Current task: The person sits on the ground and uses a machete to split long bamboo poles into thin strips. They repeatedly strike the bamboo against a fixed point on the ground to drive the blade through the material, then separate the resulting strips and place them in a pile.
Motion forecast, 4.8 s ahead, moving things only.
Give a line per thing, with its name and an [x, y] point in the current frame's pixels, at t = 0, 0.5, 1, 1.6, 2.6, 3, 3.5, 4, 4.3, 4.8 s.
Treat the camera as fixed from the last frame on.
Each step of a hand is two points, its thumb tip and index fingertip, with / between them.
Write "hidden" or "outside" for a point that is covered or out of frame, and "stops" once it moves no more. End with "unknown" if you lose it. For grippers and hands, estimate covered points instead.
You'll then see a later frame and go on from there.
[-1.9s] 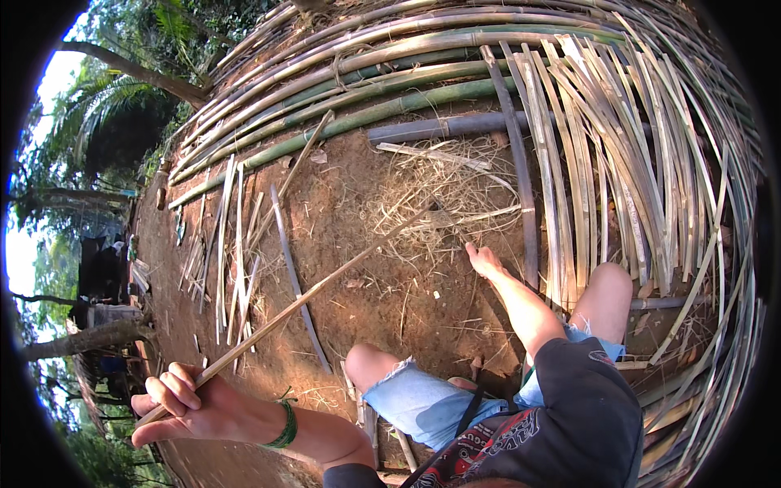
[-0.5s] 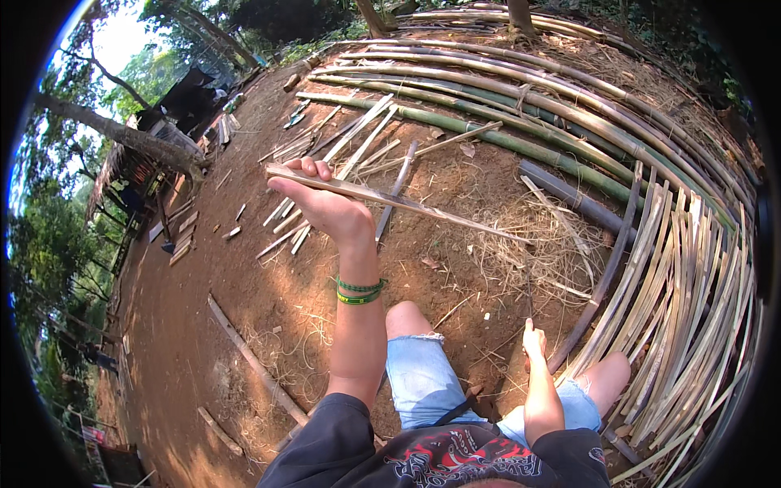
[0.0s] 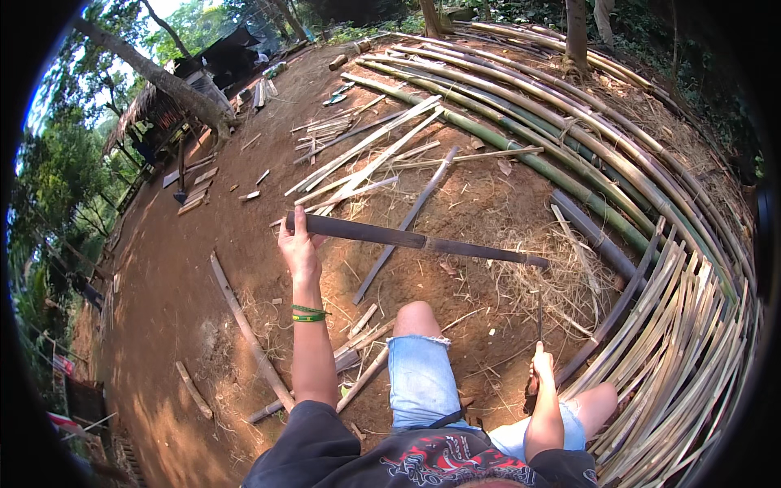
machete: [539, 327] [540, 326] [539, 324] [539, 324] [538, 326] [535, 340] [541, 324] [515, 323] stops
dark-skinned bamboo slat: [417, 242] [392, 262] [394, 278] [383, 235] [402, 213] [404, 220] stops
left hand: [296, 209]/[301, 218] [265, 254]/[273, 261] [257, 267]/[263, 273] [275, 286]/[283, 286] [360, 262]/[363, 276] [431, 260]/[434, 262] [522, 329]/[528, 339] [503, 337]/[496, 342] [502, 333]/[495, 338] [502, 330]/[495, 338]
right hand: [540, 340]/[533, 361] [542, 341]/[535, 363] [543, 340]/[535, 364] [541, 340]/[535, 362] [539, 342]/[533, 364] [533, 338]/[528, 355] [549, 332]/[536, 346] [609, 449]/[619, 451] [606, 461]/[614, 462] [604, 458]/[608, 460]

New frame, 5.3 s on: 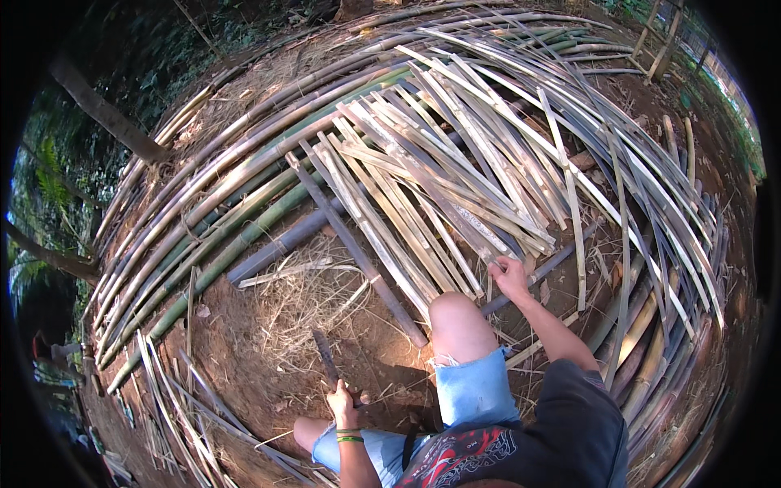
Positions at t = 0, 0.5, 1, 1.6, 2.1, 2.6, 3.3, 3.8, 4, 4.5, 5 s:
machete: [330, 365] [329, 367] [330, 364] [328, 366] [330, 373] [342, 414] [387, 392] [391, 401] [396, 397] [380, 381] [357, 378]
dark-skinned bamboo slat: hidden [466, 240] [466, 240] [458, 230] [354, 274] [296, 358] [318, 347] [314, 369] [298, 383] [278, 398] [242, 434]
left hand: [341, 380]/[346, 387] [340, 384]/[345, 391] [340, 384]/[344, 393] [340, 384]/[347, 393] [339, 391]/[330, 389] [326, 417]/[348, 410] [356, 398]/[365, 401] [350, 415]/[360, 416] [341, 432]/[349, 433] [345, 461]/[336, 460] outside
right hand: [492, 265]/[495, 262] [484, 239]/[487, 227] [506, 237]/[511, 222] [502, 264]/[507, 256] [403, 316]/[396, 307] [317, 391]/[316, 388] [371, 387]/[373, 396] [373, 393]/[375, 403] [379, 390]/[386, 396] [382, 384]/[389, 387] [368, 380]/[379, 386]

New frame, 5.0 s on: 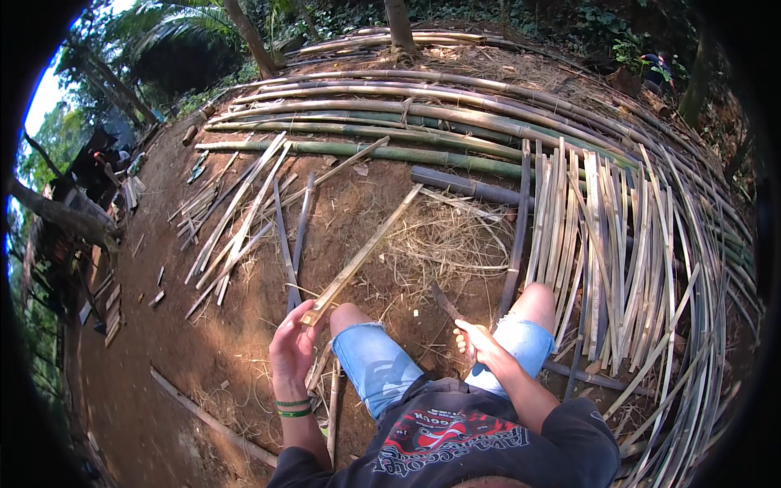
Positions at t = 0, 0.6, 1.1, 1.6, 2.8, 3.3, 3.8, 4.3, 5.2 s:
machete: [453, 312] [449, 256] [420, 218] [413, 229] [427, 230] [444, 243] [429, 216] [431, 207] [397, 197]
dark-skinned bamboo slat: [364, 254] [391, 216] [427, 213] [429, 215] [469, 204] [469, 204] [469, 204] [444, 197] [400, 174]
left hand: [288, 323]/[309, 302] [368, 243]/[364, 228] [418, 246]/[418, 235] [421, 250]/[419, 237] [420, 242]/[405, 165] [502, 132]/[530, 58] [422, 217]/[416, 179] [422, 220]/[424, 209] [351, 106]/[347, 100]
right hand: [458, 321]/[458, 332] [461, 315]/[455, 316] [461, 326]/[464, 308] [459, 329]/[469, 306] [469, 329]/[474, 317] [469, 325]/[474, 314] [468, 310]/[473, 304] [459, 280]/[465, 280] [431, 270]/[437, 281]

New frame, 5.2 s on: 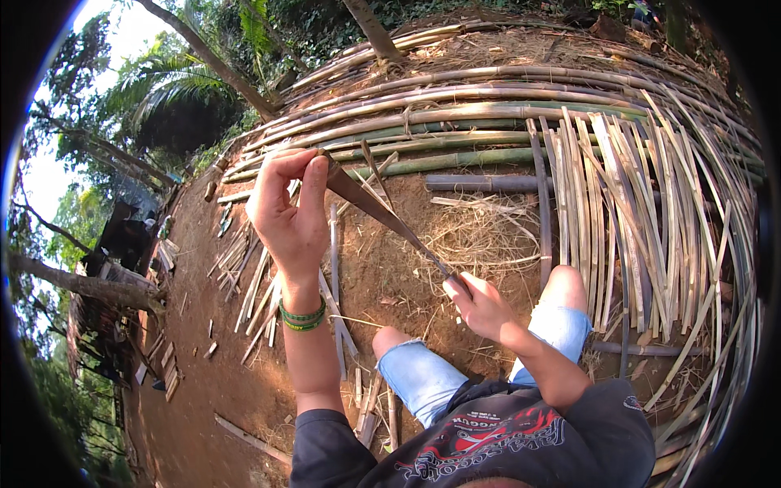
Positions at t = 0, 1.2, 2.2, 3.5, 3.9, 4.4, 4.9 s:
machete: [403, 220] [437, 277] [416, 271] [456, 290] [421, 272] [455, 290] [460, 301]
dark-skinned bamboo slat: [378, 212] [340, 202] [329, 208] [301, 211] [316, 216] [325, 209] [300, 236]
left hand: [316, 160]/[312, 155] [237, 124]/[239, 119] [225, 139]/[222, 134] [213, 148]/[215, 151] [210, 151]/[211, 151] [219, 137]/[219, 141] [202, 182]/[218, 163]
right hand: [450, 284]/[460, 292] [455, 285]/[466, 302] [435, 290]/[446, 306] [472, 288]/[477, 304] [441, 298]/[448, 313] [472, 308]/[486, 322] [473, 313]/[479, 330]

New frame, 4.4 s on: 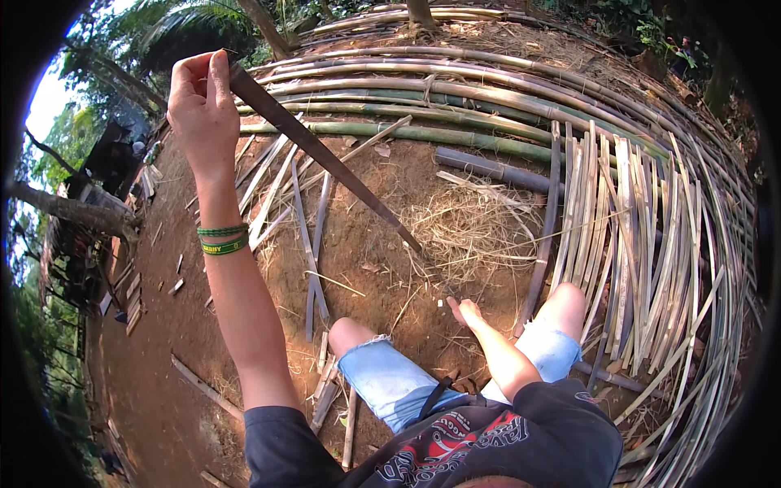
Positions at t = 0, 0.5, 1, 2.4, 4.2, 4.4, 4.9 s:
machete: [433, 276] [439, 289] [394, 173] [357, 325] [388, 310] [383, 304] [366, 305]
dark-skinned bamboo slat: [332, 165] [303, 193] [308, 197] [412, 273] [533, 304] [438, 274] [421, 288]
left hand: [223, 54]/[221, 61] [188, 104]/[215, 83] [221, 85]/[210, 57] [403, 343]/[393, 329] unknown
right hand: [448, 298]/[459, 314] [450, 303]/[453, 321] [450, 286]/[436, 301] [492, 410]/[500, 376] [508, 378]/[526, 362] [500, 386]/[521, 366] [481, 381]/[501, 363]

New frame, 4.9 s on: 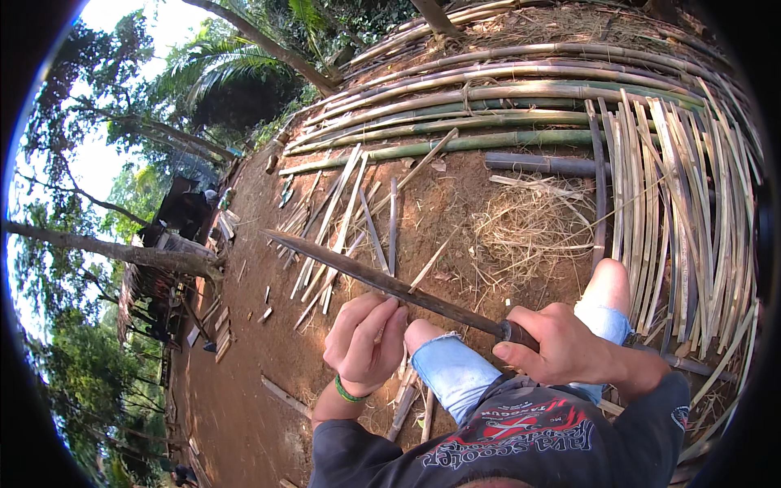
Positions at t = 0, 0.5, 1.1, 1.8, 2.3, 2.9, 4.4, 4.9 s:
machete: [403, 290] [385, 243] [435, 233] [455, 227] [424, 209] [410, 226] [454, 237] [458, 237]
dark-skinned bamboo slat: [425, 270] [371, 239] [433, 219] [403, 218] [415, 233] [419, 234] [376, 234] [364, 224]
left hand: [400, 303]/[391, 299] [388, 260]/[373, 253] [434, 258]/[428, 246] [392, 242]/[376, 235] [414, 249]/[399, 242] [411, 267]/[394, 261] [312, 225]/[315, 221] [273, 233]/[294, 233]
right hand: [498, 353]/[525, 340] [496, 318]/[523, 317] [495, 281]/[515, 290] [480, 249]/[498, 270] [491, 284]/[509, 304] [469, 286]/[488, 303] [475, 251]/[494, 275] [475, 251]/[488, 265]

